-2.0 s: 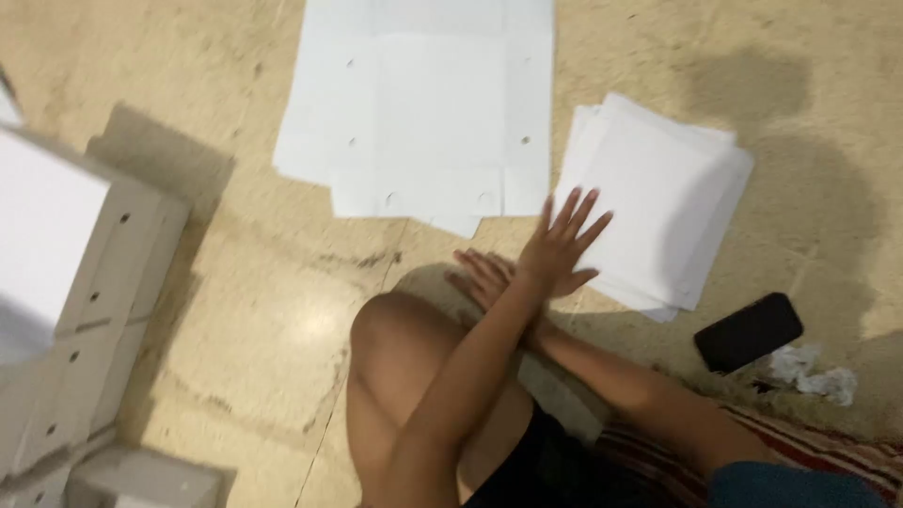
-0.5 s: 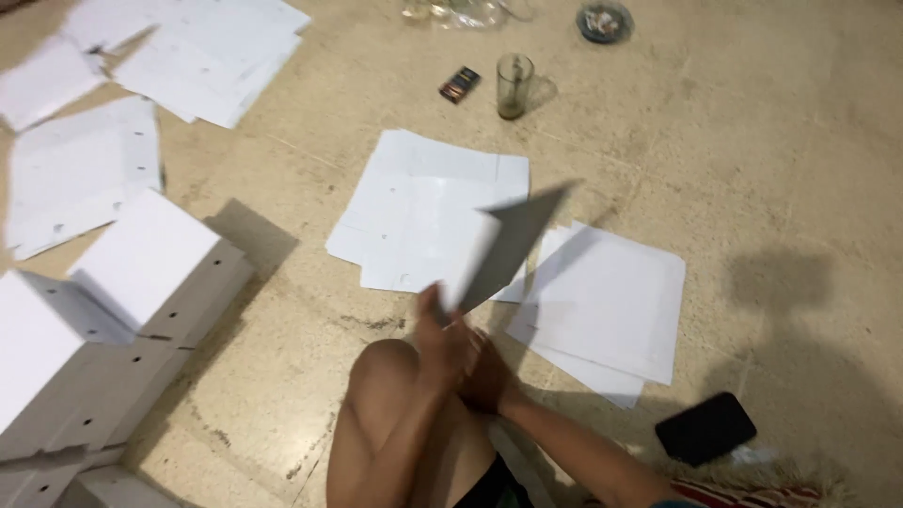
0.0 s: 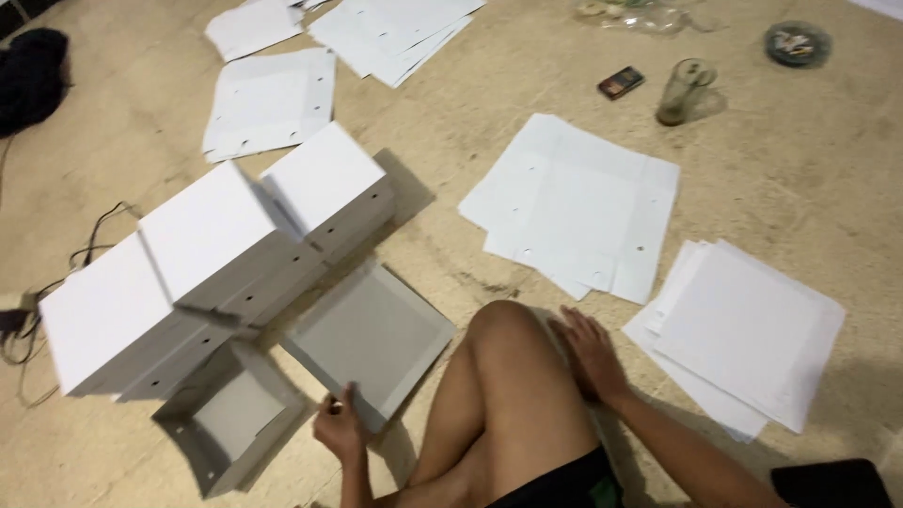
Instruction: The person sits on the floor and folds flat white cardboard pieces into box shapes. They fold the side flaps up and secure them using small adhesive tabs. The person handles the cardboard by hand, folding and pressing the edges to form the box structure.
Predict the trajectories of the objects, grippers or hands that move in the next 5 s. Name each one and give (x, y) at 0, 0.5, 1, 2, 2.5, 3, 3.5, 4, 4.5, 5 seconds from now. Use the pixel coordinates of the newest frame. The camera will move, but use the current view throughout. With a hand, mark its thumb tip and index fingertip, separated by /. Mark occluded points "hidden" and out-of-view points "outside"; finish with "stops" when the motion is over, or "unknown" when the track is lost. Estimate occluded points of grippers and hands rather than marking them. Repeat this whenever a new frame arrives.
white and grey cardboard lid piece: (370, 343) (356, 348) (356, 346) (354, 359) (349, 354) (356, 349) (351, 351) (349, 352) (361, 348) (356, 348)
left hand: (349, 385)/(348, 400) (367, 377)/(341, 364) (374, 377)/(337, 366) (376, 382)/(345, 368) (392, 377)/(364, 354) (395, 375)/(382, 342) (394, 376)/(380, 345) (343, 396)/(326, 395) (345, 368)/(342, 374) (326, 353)/(307, 334)
right hand: (568, 344)/(551, 316) (564, 322)/(563, 307) (422, 335)/(432, 295) (402, 358)/(398, 327) (386, 350)/(385, 313) (392, 320)/(393, 318) (377, 328)/(359, 305) (374, 332)/(365, 307) (378, 316)/(370, 305) (373, 312)/(357, 296)

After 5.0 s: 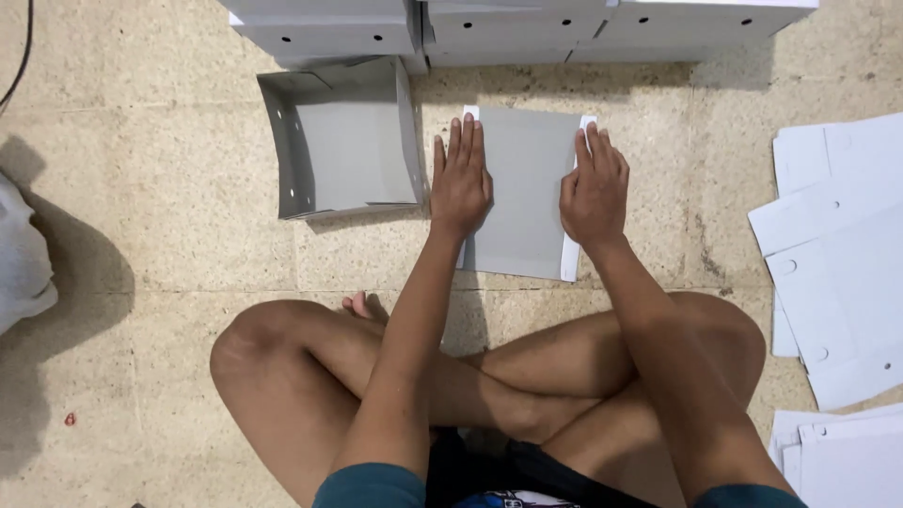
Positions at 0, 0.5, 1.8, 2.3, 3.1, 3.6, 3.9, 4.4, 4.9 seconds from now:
left hand: (483, 165)/(480, 123) (489, 161)/(478, 116) (475, 175)/(488, 147) (451, 282)/(457, 255) (443, 255)/(444, 248) (439, 249)/(442, 250) (452, 263)/(450, 255) (445, 250)/(447, 245) (459, 255)/(458, 248)
right hand: (578, 171)/(577, 135) (579, 163)/(580, 115) (603, 152)/(644, 112) (589, 261)/(583, 209) (590, 249)/(590, 238) (594, 250)/(590, 245) (582, 277)/(573, 242) (572, 258)/(581, 239) (565, 252)/(563, 258)

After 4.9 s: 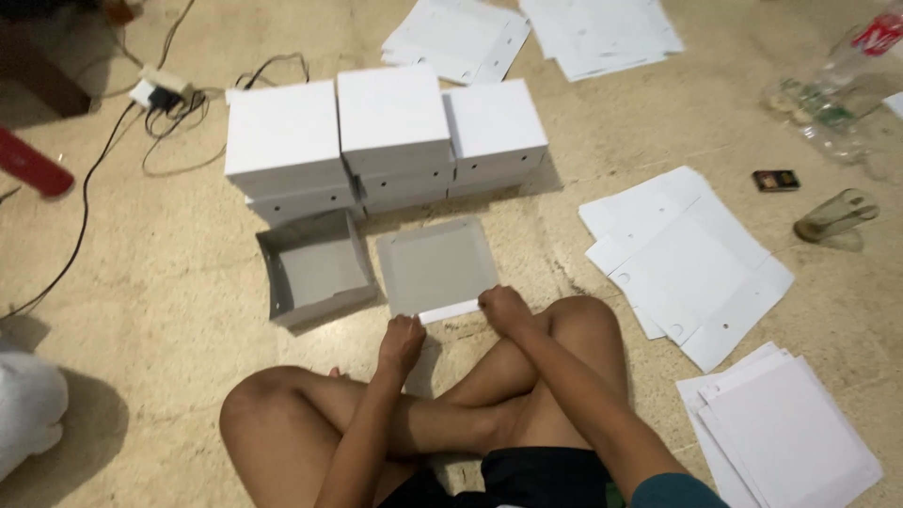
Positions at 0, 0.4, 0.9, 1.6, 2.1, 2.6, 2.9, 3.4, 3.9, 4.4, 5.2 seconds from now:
left hand: (414, 338)/(412, 332) (419, 340)/(418, 320) (427, 345)/(423, 324) (427, 342)/(420, 332) (422, 338)/(420, 326) (424, 342)/(424, 322) (422, 345)/(430, 321) (438, 318)/(433, 314) (423, 291)/(432, 289) (419, 283)/(390, 237) (419, 285)/(393, 231)
right hand: (483, 304)/(485, 311) (483, 309)/(484, 310) (479, 309)/(473, 305) (479, 305)/(483, 311) (486, 306)/(492, 297) (485, 302)/(488, 302) (486, 303)/(490, 298) (488, 305)/(485, 298) (490, 252)/(475, 200) (497, 253)/(480, 216) (496, 234)/(469, 209)

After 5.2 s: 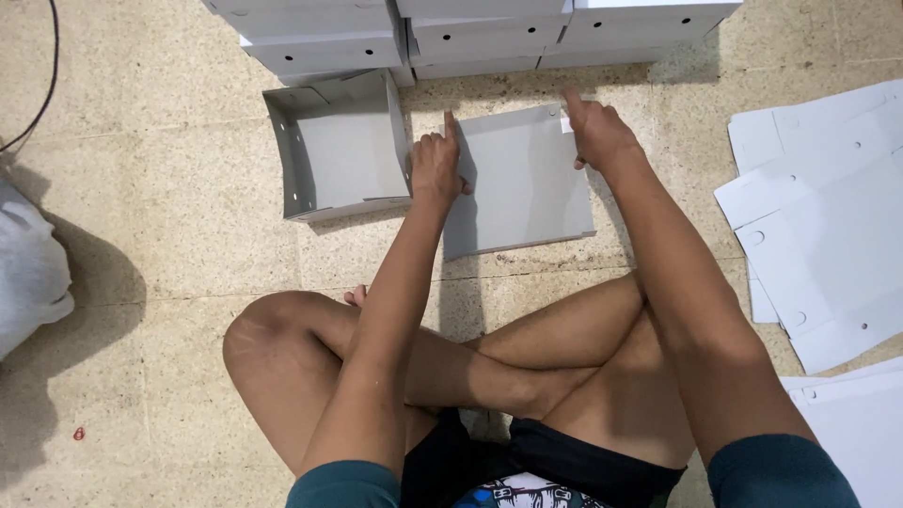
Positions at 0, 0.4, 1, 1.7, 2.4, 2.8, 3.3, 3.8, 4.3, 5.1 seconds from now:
white and grey cardboard lid piece: (515, 181) (516, 185) (514, 192) (512, 194) (507, 191) (505, 189) (510, 208) (520, 197) (512, 164) (494, 158)
left hand: (469, 190)/(445, 111) (468, 196)/(454, 126) (457, 190)/(458, 151) (475, 178)/(466, 148) (475, 169)/(465, 145) (476, 169)/(479, 124) (500, 193)/(495, 153) (475, 277)/(484, 260) (478, 254)/(483, 243) (463, 238)/(444, 212)
right hand: (593, 148)/(563, 99) (586, 149)/(551, 107) (551, 180)/(523, 130) (403, 283)/(389, 244) (504, 164)/(504, 124) (508, 160)/(509, 115) (560, 189)/(583, 137) (603, 210)/(606, 213) (595, 193)/(594, 196) (569, 205)/(570, 185)

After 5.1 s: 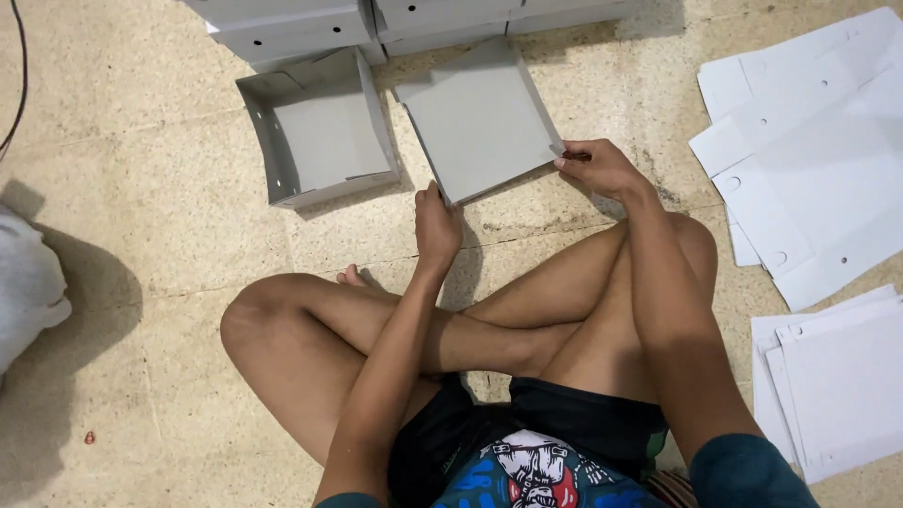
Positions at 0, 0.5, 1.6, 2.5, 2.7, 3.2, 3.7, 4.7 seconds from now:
white and grey cardboard lid piece: (477, 123) (477, 122) (497, 150) (490, 140) (487, 144) (489, 139) (508, 152) (482, 153)
left hand: (453, 206)/(432, 183) (457, 211)/(443, 192) (499, 238)/(490, 219) (491, 236)/(498, 223) (492, 232)/(499, 220) (494, 226)/(502, 221) (523, 237)/(533, 222) (524, 221)/(530, 215)
right hand: (554, 164)/(553, 145) (548, 143)/(546, 140) (582, 142)/(581, 119) (570, 140)/(575, 125) (570, 140)/(574, 138) (580, 140)/(573, 130) (533, 214)/(542, 207) (528, 208)/(529, 217)

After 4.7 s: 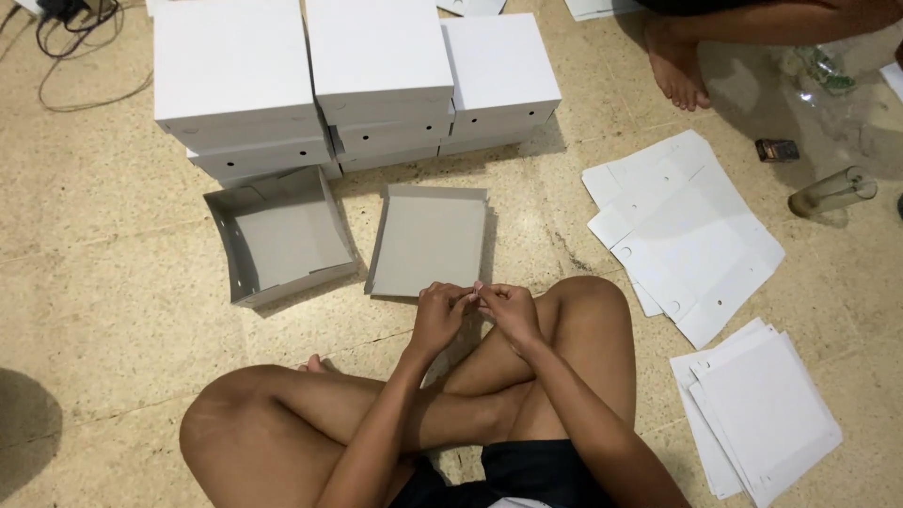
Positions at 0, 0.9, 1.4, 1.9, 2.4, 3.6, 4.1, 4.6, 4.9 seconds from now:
white and grey cardboard lid piece: (430, 243) (422, 236) (421, 236) (419, 238) (418, 237) (414, 238) (409, 238) (411, 236) (415, 233)
left hand: (473, 296)/(477, 290) (461, 285)/(465, 283) (461, 287)/(465, 286) (460, 287)/(464, 287) (460, 282)/(464, 279) (459, 285)/(463, 282) (453, 281)/(457, 272) stops
right hand: (474, 284)/(476, 293) (470, 282)/(470, 290) (470, 288)/(474, 289) (470, 292)/(472, 290) (468, 286)/(466, 287) (465, 290)/(467, 286) (460, 294)/(466, 283) (463, 303)/(467, 271) (462, 302)/(469, 272)

